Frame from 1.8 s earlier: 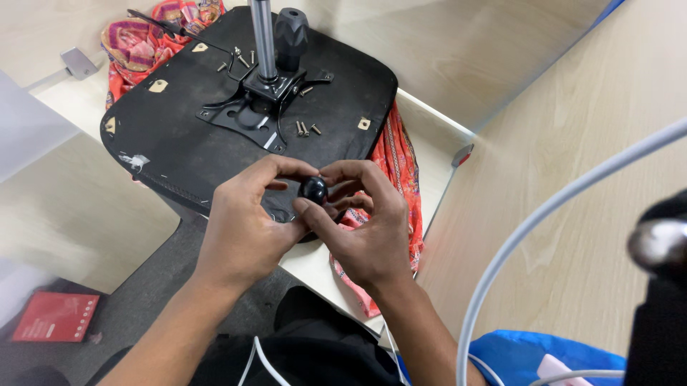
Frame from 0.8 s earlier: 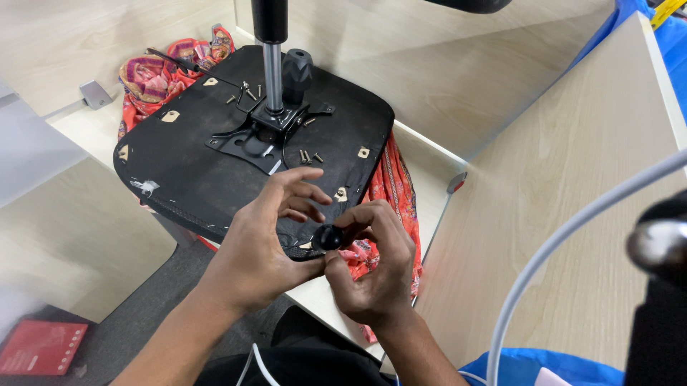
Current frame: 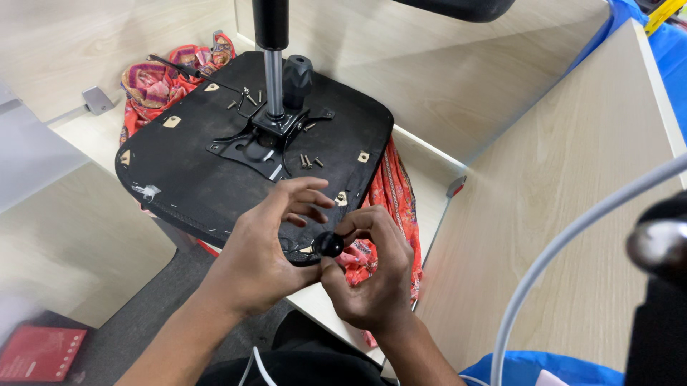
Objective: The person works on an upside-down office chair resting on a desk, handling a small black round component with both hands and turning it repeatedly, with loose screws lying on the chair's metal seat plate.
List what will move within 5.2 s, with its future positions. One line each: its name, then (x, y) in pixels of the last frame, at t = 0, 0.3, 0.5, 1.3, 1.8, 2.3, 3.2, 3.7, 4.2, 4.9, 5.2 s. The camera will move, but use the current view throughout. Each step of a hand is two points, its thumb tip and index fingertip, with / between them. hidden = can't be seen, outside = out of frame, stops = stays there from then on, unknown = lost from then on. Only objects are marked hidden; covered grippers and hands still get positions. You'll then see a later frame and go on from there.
black round-handled screwdriver: (328, 244) (328, 248) (332, 248) (328, 244) (330, 240) (326, 238) (312, 232) (322, 238) (332, 245) (334, 231) (334, 225)
left hand: (336, 266)/(324, 180) (329, 267)/(327, 190) (336, 268)/(334, 220) (334, 266)/(336, 221) (333, 260)/(336, 219) (331, 258)/(332, 223) (335, 256)/(311, 219) (327, 264)/(306, 225) (349, 262)/(330, 221) (378, 253)/(360, 210) (350, 245)/(335, 211)
right hand: (332, 259)/(345, 233) (329, 259)/(348, 238) (338, 263)/(345, 234) (334, 261)/(341, 231) (336, 253)/(342, 225) (336, 250)/(344, 225) (578, 71)/(467, 84) outside/(417, 17) (383, 15)/(383, 42) (377, 29)/(374, 66) (362, 93)/(358, 131)

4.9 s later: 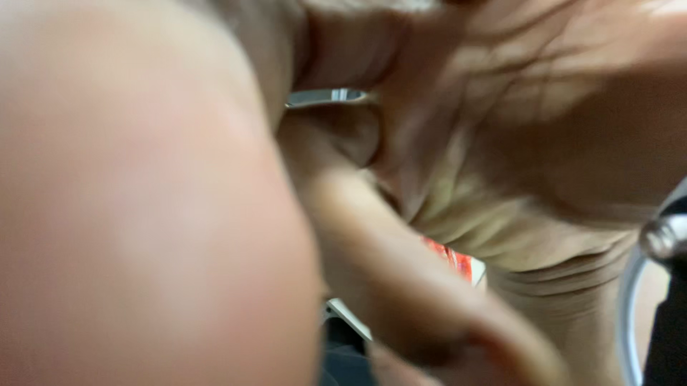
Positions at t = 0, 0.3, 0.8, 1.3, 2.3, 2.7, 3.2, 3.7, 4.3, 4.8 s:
black round-handled screwdriver: (354, 249) (355, 243) (348, 232) (348, 231) (360, 234) (358, 236) (358, 235) (357, 233) stops
left hand: (400, 274)/(381, 229) (371, 264)/(356, 229) (351, 246)/(344, 213) (350, 258)/(359, 208) (357, 265)/(362, 198) (356, 263)/(361, 196) (357, 264)/(360, 198) (356, 263)/(357, 197) (351, 254)/(356, 188) (350, 253)/(356, 190)
right hand: (395, 52)/(393, 87) (382, 116)/(378, 152) (336, 239)/(355, 219) (336, 244)/(356, 219) (361, 245)/(370, 219) (361, 246)/(369, 222) (361, 247)/(368, 224) (349, 241)/(366, 220) (343, 240)/(361, 213) (343, 238)/(360, 212)

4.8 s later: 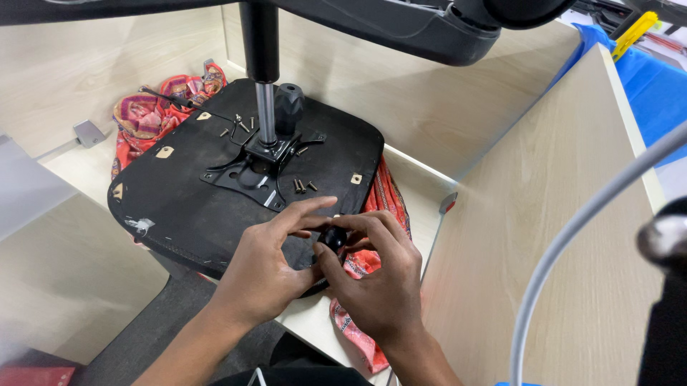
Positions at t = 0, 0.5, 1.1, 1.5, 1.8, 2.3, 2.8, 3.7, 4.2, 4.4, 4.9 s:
black round-handled screwdriver: (333, 238) (335, 238) (336, 243) (336, 245) (333, 241) (331, 244) (322, 249) (318, 247) (323, 251) (322, 253) (327, 257)
left hand: (326, 263)/(330, 199) (331, 262)/(332, 201) (337, 268)/(334, 201) (334, 267)/(336, 211) (331, 261)/(333, 222) (330, 267)/(334, 228) (327, 278)/(329, 227) (320, 277)/(329, 229) (323, 280)/(338, 238) (320, 284)/(338, 239) (319, 285)/(336, 241)
right hand: (319, 248)/(335, 221) (327, 244)/(342, 219) (328, 248)/(339, 226) (324, 248)/(338, 225) (318, 248)/(336, 222) (318, 250)/(335, 227) (311, 257)/(330, 234) (306, 260)/(324, 228) (313, 256)/(329, 236) stops

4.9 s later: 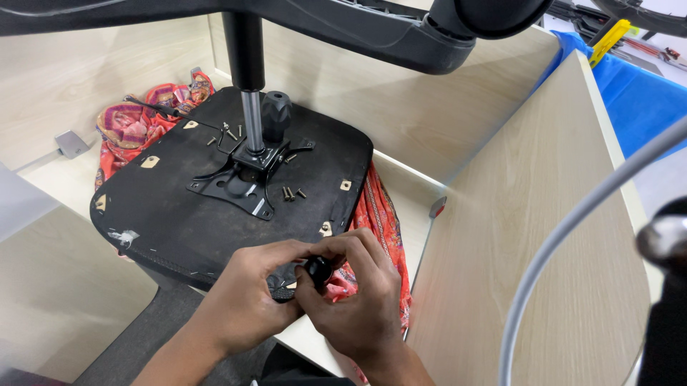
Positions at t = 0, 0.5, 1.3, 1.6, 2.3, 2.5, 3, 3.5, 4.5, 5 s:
black round-handled screwdriver: (318, 269) (313, 268) (315, 267) (316, 272) (318, 276) (321, 275) (328, 278) (328, 279) (321, 267) (311, 263)
left hand: (310, 297)/(327, 252) (315, 293)/(318, 243) (307, 294)/(315, 248) (306, 298)/(316, 253) (309, 304)/(320, 260) (311, 303)/(320, 259) (315, 289)/(322, 234) (319, 289)/(315, 219) (317, 291)/(316, 216) (316, 285)/(311, 222)
right hand: (304, 271)/(319, 250) (299, 272)/(321, 255) (296, 276)/(325, 253) (297, 274)/(321, 259) (300, 278)/(325, 263) (301, 275)/(328, 261) (311, 276)/(333, 263) (315, 277)/(336, 267) (306, 271)/(330, 252) (294, 274)/(313, 246)

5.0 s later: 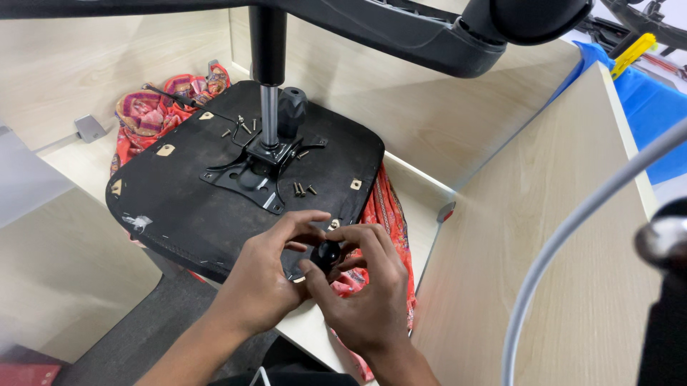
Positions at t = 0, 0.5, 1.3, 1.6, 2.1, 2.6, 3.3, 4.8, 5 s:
black round-handled screwdriver: (326, 255) (326, 251) (330, 245) (330, 241) (324, 244) (326, 242) (319, 246) (333, 230) (329, 229)
left hand: (330, 278)/(327, 215) (328, 274)/(331, 232) (330, 271)/(335, 229) (324, 261)/(327, 228) (322, 272)/(331, 225) (325, 266)/(334, 223) (324, 265)/(327, 226) (323, 256)/(325, 202) (318, 249)/(325, 190)
right hand: (309, 265)/(329, 239) (313, 257)/(335, 238) (321, 254)/(335, 232) (321, 252)/(337, 228) (310, 252)/(332, 233) (316, 255)/(340, 232) (311, 258)/(331, 232) (333, 234)/(336, 203) (333, 232)/(328, 203)

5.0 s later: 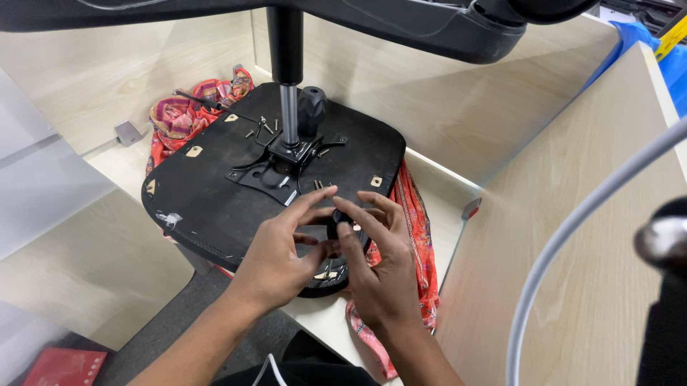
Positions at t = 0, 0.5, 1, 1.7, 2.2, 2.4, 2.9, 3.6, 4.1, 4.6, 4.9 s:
left hand: (329, 245)/(335, 187) (330, 261)/(328, 230) (340, 250)/(347, 205) (340, 256)/(341, 217) (337, 259)/(341, 221) (341, 248)/(341, 201) (339, 256)/(331, 217) (336, 250)/(339, 205) (337, 248)/(337, 206) (336, 250)/(336, 212) (346, 251)/(354, 208)
right hand: (343, 228)/(337, 199) (328, 234)/(331, 212) (340, 230)/(342, 193) (327, 241)/(329, 211) (326, 239)/(334, 214) (346, 233)/(340, 205) (319, 238)/(326, 203) (339, 229)/(333, 202) (339, 229)/(332, 206) (327, 228)/(326, 202) (346, 224)/(340, 203)

